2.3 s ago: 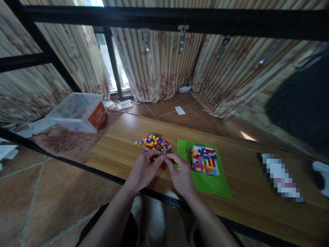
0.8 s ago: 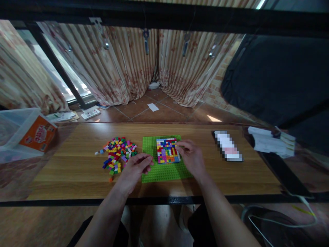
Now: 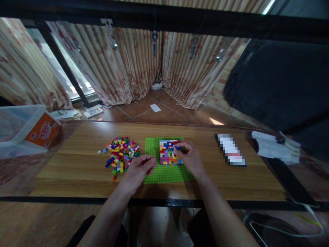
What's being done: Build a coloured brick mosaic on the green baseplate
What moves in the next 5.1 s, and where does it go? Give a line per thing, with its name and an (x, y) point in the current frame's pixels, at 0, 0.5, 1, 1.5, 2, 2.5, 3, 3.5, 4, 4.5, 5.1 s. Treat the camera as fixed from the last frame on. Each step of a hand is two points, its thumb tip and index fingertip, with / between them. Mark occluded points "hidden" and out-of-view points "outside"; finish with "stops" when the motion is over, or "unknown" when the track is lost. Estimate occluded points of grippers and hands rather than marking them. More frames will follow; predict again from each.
small dark green brick: hidden hidden hidden hidden hidden hidden hidden hidden hidden (134, 166) (145, 154)
left hand: (158, 159)/(157, 164) (158, 159)/(157, 163) (161, 162)/(159, 162) (162, 161)/(162, 155) (162, 162)/(164, 154) (159, 160)/(162, 156) (160, 161)/(163, 157) (153, 159)/(156, 155) (125, 150)/(126, 147) (118, 154)/(121, 151) (123, 156)/(125, 154)
right hand: (174, 151)/(175, 147) (175, 146)/(175, 145) (173, 146)/(173, 146) (167, 156)/(162, 155) (168, 158)/(163, 158) (177, 149)/(177, 149) (175, 149)/(178, 147) (176, 149)/(179, 147) (156, 159)/(152, 161) (137, 167)/(133, 167) (146, 157)/(144, 155)

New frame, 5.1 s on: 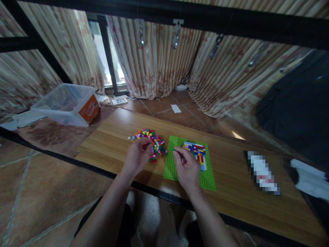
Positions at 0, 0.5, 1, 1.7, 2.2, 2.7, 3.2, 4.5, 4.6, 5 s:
small white brick: hidden hidden hidden hidden hidden hidden hidden (187, 154) (189, 154) (209, 154)
small dark green brick: (174, 150) (209, 155) (203, 153) hidden hidden hidden hidden hidden hidden hidden
left hand: (151, 146)/(153, 145) (160, 146)/(163, 146) (162, 146)/(165, 146) (164, 148)/(167, 146) (167, 151)/(170, 151) (158, 149)/(161, 147) (165, 153)/(167, 151) (187, 157)/(188, 157) (188, 158)/(189, 158) (183, 156)/(183, 152)
right hand: (176, 153)/(172, 150) (211, 155)/(207, 154) (205, 154)/(202, 154) (208, 151)/(204, 153) (204, 150)/(202, 152) (203, 151)/(201, 152) (208, 149)/(202, 153) (189, 157)/(187, 155) (191, 157)/(189, 155) (211, 154)/(206, 154)

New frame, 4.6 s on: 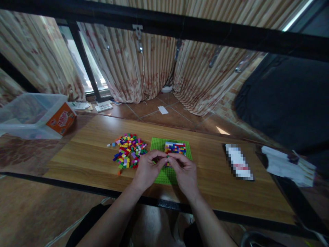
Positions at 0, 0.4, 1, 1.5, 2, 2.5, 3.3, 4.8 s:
small white brick: (168, 156) (188, 152) (185, 152) hidden hidden hidden hidden hidden
left hand: (167, 159)/(168, 159) (163, 158)/(164, 154) (166, 163)/(167, 154) (166, 163)/(167, 155) (165, 163)/(167, 155) (167, 165)/(170, 157) (125, 154)/(120, 152) (164, 154)/(162, 152)
right hand: (169, 158)/(167, 157) (190, 152)/(187, 153) (186, 151)/(184, 153) (185, 149)/(183, 152) (186, 149)/(183, 153) (191, 148)/(186, 153) (189, 151)/(188, 156) (166, 151)/(163, 153)

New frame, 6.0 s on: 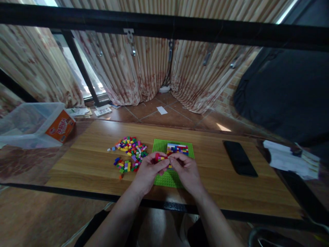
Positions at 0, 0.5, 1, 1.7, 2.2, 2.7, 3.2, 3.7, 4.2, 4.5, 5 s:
handful of red and pink bricks: (160, 158) (155, 158) (153, 158) (153, 158) (154, 158) (155, 159) (156, 157) (161, 159) (156, 158) stops
left hand: (171, 160)/(167, 158) (167, 159)/(164, 161) (165, 158)/(162, 160) (164, 159)/(161, 160) (164, 159)/(162, 160) (165, 161)/(163, 161) (166, 159)/(164, 158) (172, 161)/(170, 159) (167, 159)/(166, 159) stops
right hand: (169, 159)/(167, 161) (179, 157)/(177, 159) (179, 157)/(176, 160) (181, 156)/(178, 155) (180, 154)/(178, 156) (179, 154)/(178, 157) (178, 154)/(176, 156) (172, 160)/(170, 162) (182, 158)/(181, 159) (180, 157)/(179, 158) (181, 155)/(181, 157)

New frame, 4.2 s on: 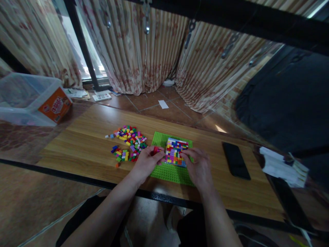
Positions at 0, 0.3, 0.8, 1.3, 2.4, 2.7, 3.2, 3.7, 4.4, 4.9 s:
handful of red and pink bricks: (156, 150) (156, 151) (156, 151) (156, 150) (167, 152) (168, 153) (167, 152) (168, 156) (161, 152) (160, 152)
left hand: (167, 152)/(165, 152) (168, 152)/(166, 152) (167, 153)/(166, 153) (166, 151)/(165, 152) (175, 158)/(173, 154) (176, 159)/(172, 156) (177, 158)/(171, 158) (178, 159)/(171, 163) (171, 154)/(165, 158) (170, 154)/(165, 159)
right hand: (182, 153)/(180, 154) (180, 152)/(178, 153) (182, 150)/(181, 153) (180, 148)/(182, 150) (174, 154)/(171, 157) (174, 155)/(171, 158) (178, 157)/(175, 160) (181, 157)/(177, 161) (182, 152)/(178, 154) (183, 153)/(181, 151)

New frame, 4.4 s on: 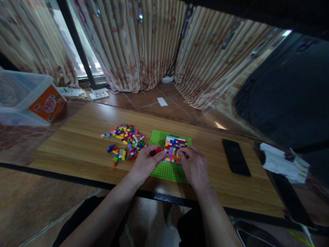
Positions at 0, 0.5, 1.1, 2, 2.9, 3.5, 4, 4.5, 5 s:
handful of red and pink bricks: (158, 150) (158, 151) (158, 149) (165, 156) (164, 150) stops
small purple brick: hidden hidden hidden (168, 159) (164, 156) (164, 158) (168, 154) (172, 151) (172, 152)
left hand: (169, 152)/(163, 157) (168, 153)/(163, 158) (166, 150)/(163, 156) (173, 153)/(170, 154) (167, 149)/(166, 150) (169, 149)/(168, 152) (171, 153)/(170, 151) (174, 154)/(169, 152) (175, 155)/(172, 156)
right hand: (181, 151)/(177, 153) (182, 151)/(179, 149) (181, 145)/(183, 145) (175, 156)/(169, 152) (185, 151)/(182, 152) (181, 149)/(184, 149) (186, 148)/(185, 149) (172, 157)/(171, 158) (173, 156)/(171, 158)

